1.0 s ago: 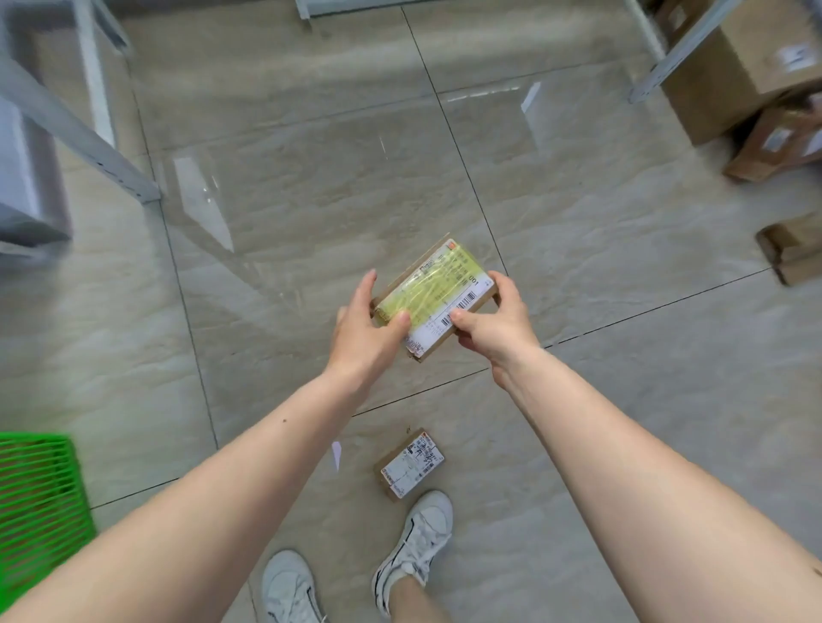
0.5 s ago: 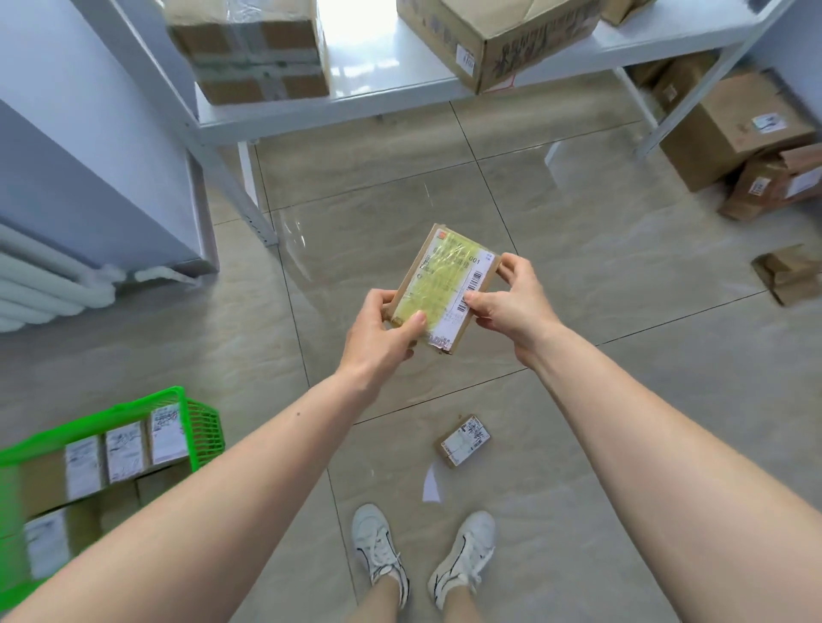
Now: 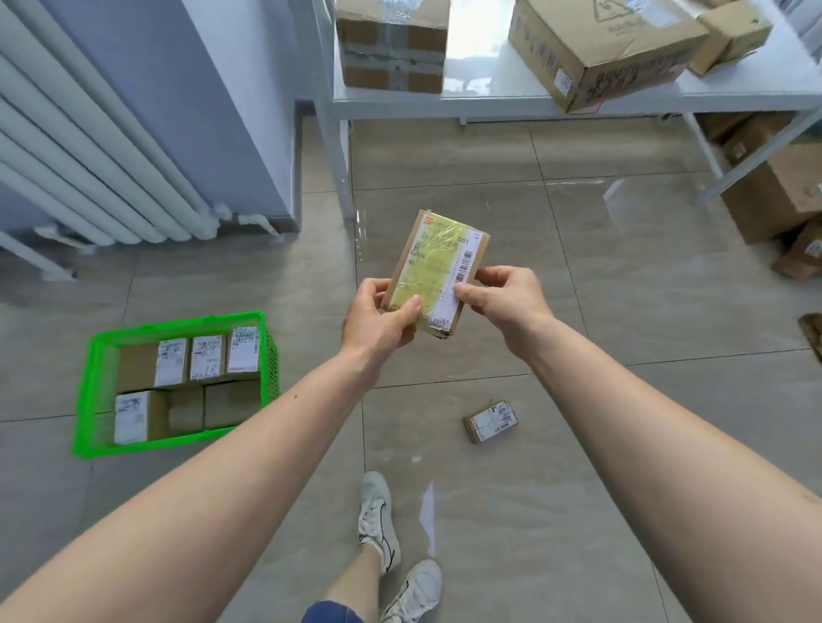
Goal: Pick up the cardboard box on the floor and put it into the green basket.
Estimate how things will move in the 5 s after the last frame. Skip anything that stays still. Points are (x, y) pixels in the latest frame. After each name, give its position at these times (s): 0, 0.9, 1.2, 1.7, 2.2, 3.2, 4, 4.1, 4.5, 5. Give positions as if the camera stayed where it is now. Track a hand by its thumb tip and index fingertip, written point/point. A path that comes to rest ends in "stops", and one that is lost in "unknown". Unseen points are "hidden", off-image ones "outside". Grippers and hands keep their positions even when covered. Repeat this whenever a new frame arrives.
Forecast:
small cardboard box with yellow label: (437, 272) (73, 366) (69, 377) (124, 409) (156, 414) (168, 413) stops
left hand: (422, 298)/(404, 288) (47, 387)/(59, 368) (40, 388)/(61, 389) (113, 411)/(105, 425) (152, 416)/(149, 413) (159, 415)/(148, 409) (139, 406)/(130, 406) (134, 406)/(127, 406) (116, 387)/(123, 394) (109, 377)/(117, 392)
right hand: (451, 289)/(461, 277) (102, 377)/(81, 372) (88, 387)/(70, 379) (141, 414)/(130, 413) (167, 414)/(173, 414) (176, 409)/(187, 410) (184, 400)/(201, 399) (183, 397)/(202, 394) (172, 385)/(199, 383) (210, 405)/(251, 401)

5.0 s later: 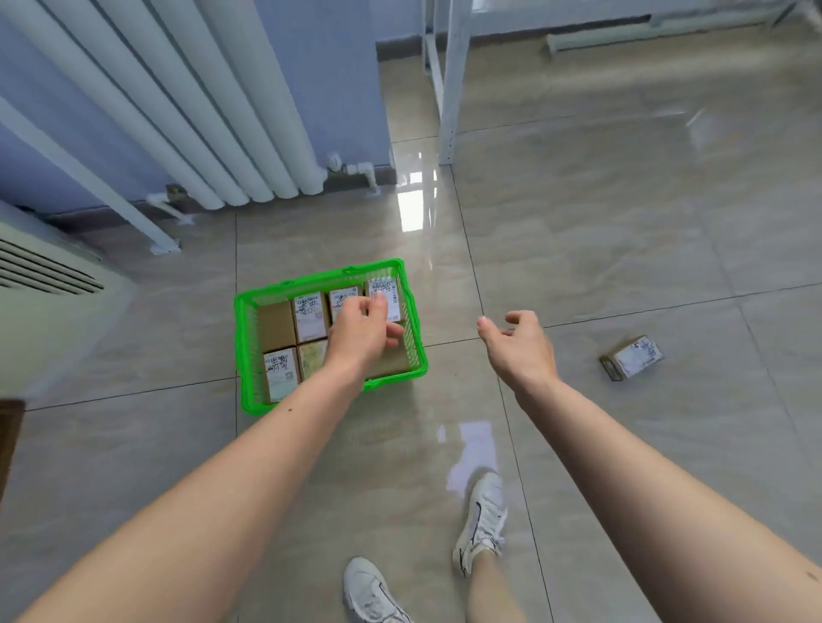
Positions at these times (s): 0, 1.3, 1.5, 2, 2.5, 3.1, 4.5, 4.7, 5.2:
small cardboard box with white label: (632, 357) (632, 357) (632, 357) (627, 362) (672, 319) (730, 221) (368, 335) (369, 348) (373, 354)
left hand: (379, 290)/(383, 308) (712, 299)/(692, 302) (665, 331)/(644, 324) (622, 359)/(609, 353) (671, 311)/(648, 308) (739, 206)/(672, 209) (343, 347)/(318, 322) (348, 355)/(329, 334) (354, 359)/(346, 347)
right hand: (486, 314)/(508, 314) (781, 307)/(788, 308) (711, 325)/(721, 328) (652, 344)/(648, 347) (700, 301)/(708, 303) (793, 187)/(788, 181) (380, 320)/(393, 319) (380, 339)/(389, 344) (382, 346)/(392, 351)

